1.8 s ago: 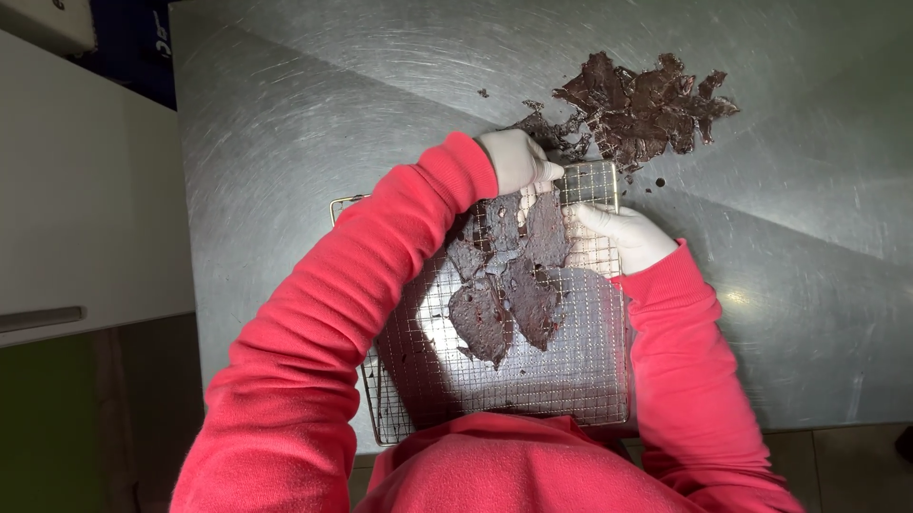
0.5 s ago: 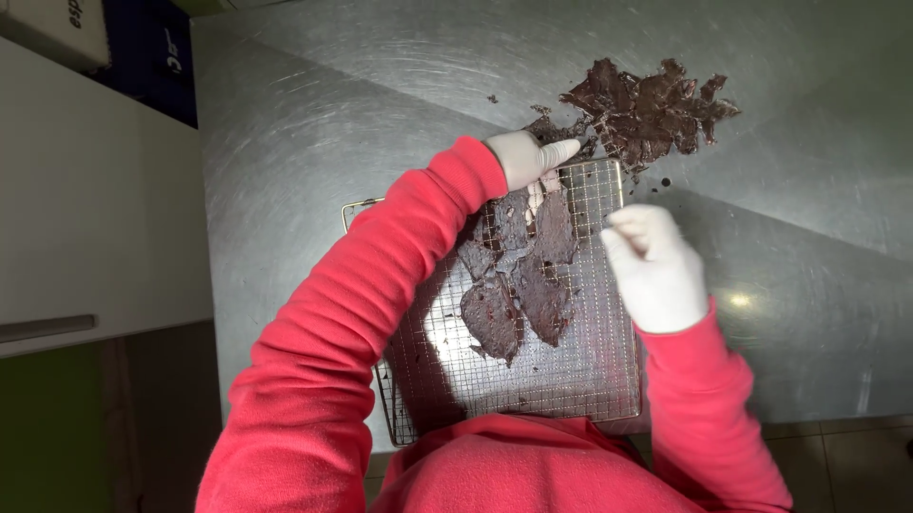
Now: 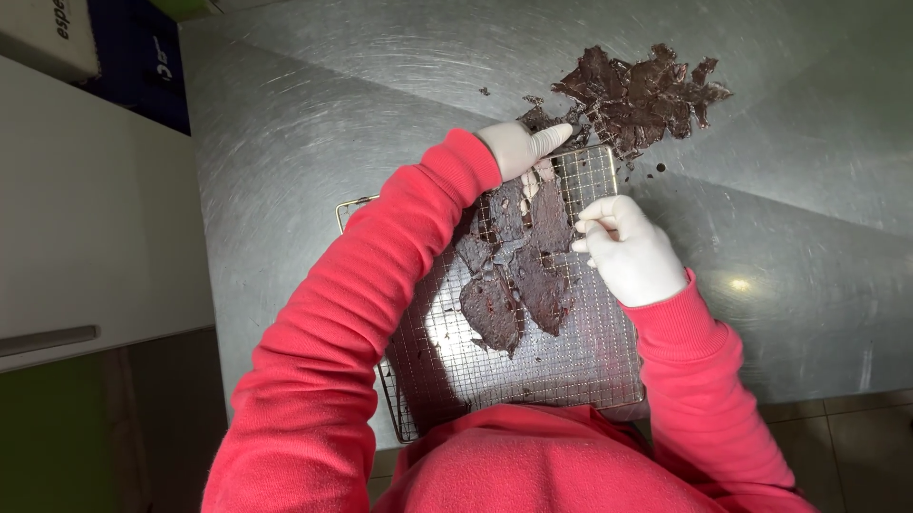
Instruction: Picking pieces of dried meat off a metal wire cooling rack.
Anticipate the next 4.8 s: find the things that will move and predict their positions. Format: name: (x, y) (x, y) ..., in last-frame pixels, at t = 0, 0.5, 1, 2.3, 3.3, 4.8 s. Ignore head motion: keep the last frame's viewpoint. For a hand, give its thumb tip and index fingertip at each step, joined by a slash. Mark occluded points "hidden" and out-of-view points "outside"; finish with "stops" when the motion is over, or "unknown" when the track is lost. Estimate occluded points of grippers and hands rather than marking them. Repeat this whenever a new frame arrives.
long dried meat slice: (549, 217) (549, 217) (548, 216) (652, 88) stops
left hand: (569, 129)/(544, 180) (569, 130)/(542, 180) (572, 131)/(541, 180) (538, 157)/(539, 175) (550, 176)/(516, 190) (569, 169)/(529, 186)
right hand: (590, 227)/(585, 214) (548, 246)/(576, 185) (553, 255)/(574, 203) (596, 140)/(586, 135) (602, 154)/(591, 160) (600, 154)/(590, 161)

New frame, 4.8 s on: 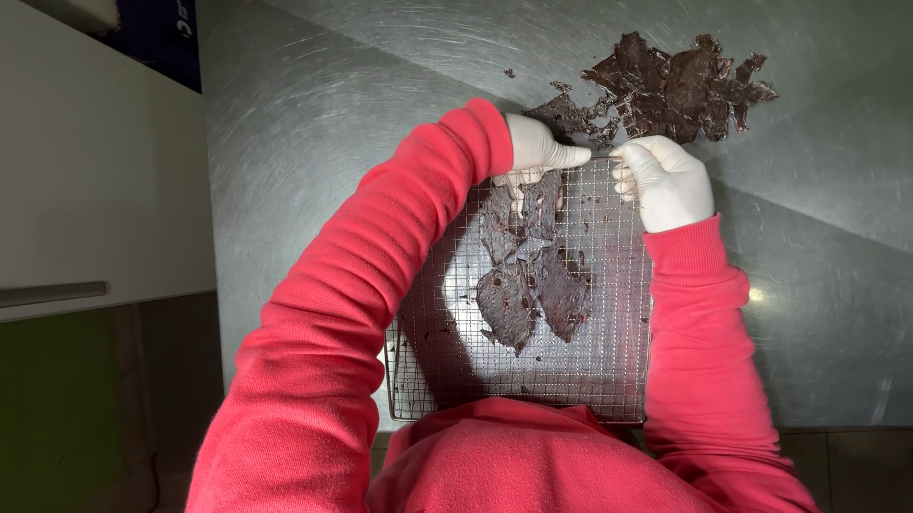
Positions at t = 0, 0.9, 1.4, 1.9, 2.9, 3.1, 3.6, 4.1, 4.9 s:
small dried meat slice: (541, 207) (541, 207) (534, 210) (686, 68) hidden hidden hidden hidden hidden
left hand: (592, 162)/(549, 176) (601, 144)/(557, 175) (591, 138)/(552, 186) (598, 138)/(556, 187) (508, 170)/(501, 177) (504, 181)/(498, 177) (510, 187)/(505, 174) (502, 198)/(509, 190) (528, 147)/(513, 148)
right hand: (627, 150)/(615, 156) (633, 145)/(637, 140) (547, 220)/(555, 215) (695, 79)/(699, 85) (590, 131)/(597, 156) (589, 132)/(596, 156) (589, 140)/(598, 167) (592, 141)/(604, 167) (598, 141)/(612, 168)

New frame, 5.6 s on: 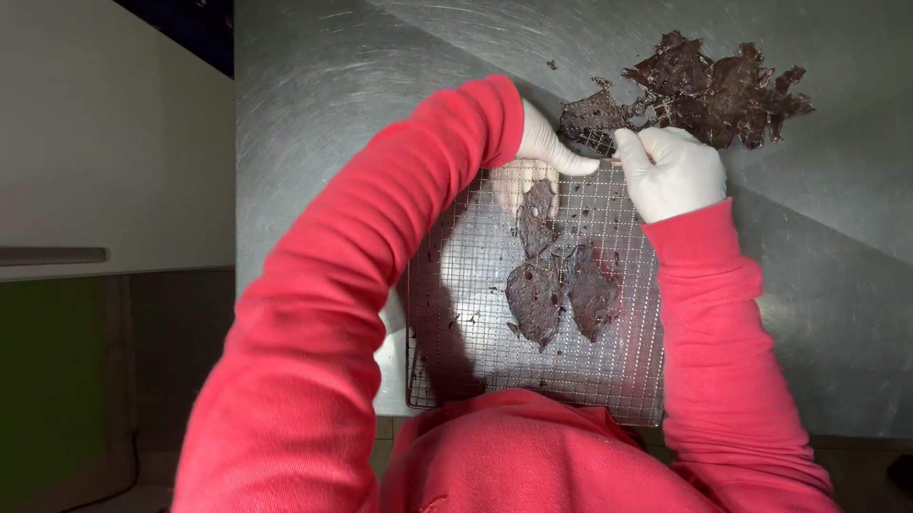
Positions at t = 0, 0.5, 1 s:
left hand: (588, 183)/(562, 182) (611, 188)/(611, 184) unknown

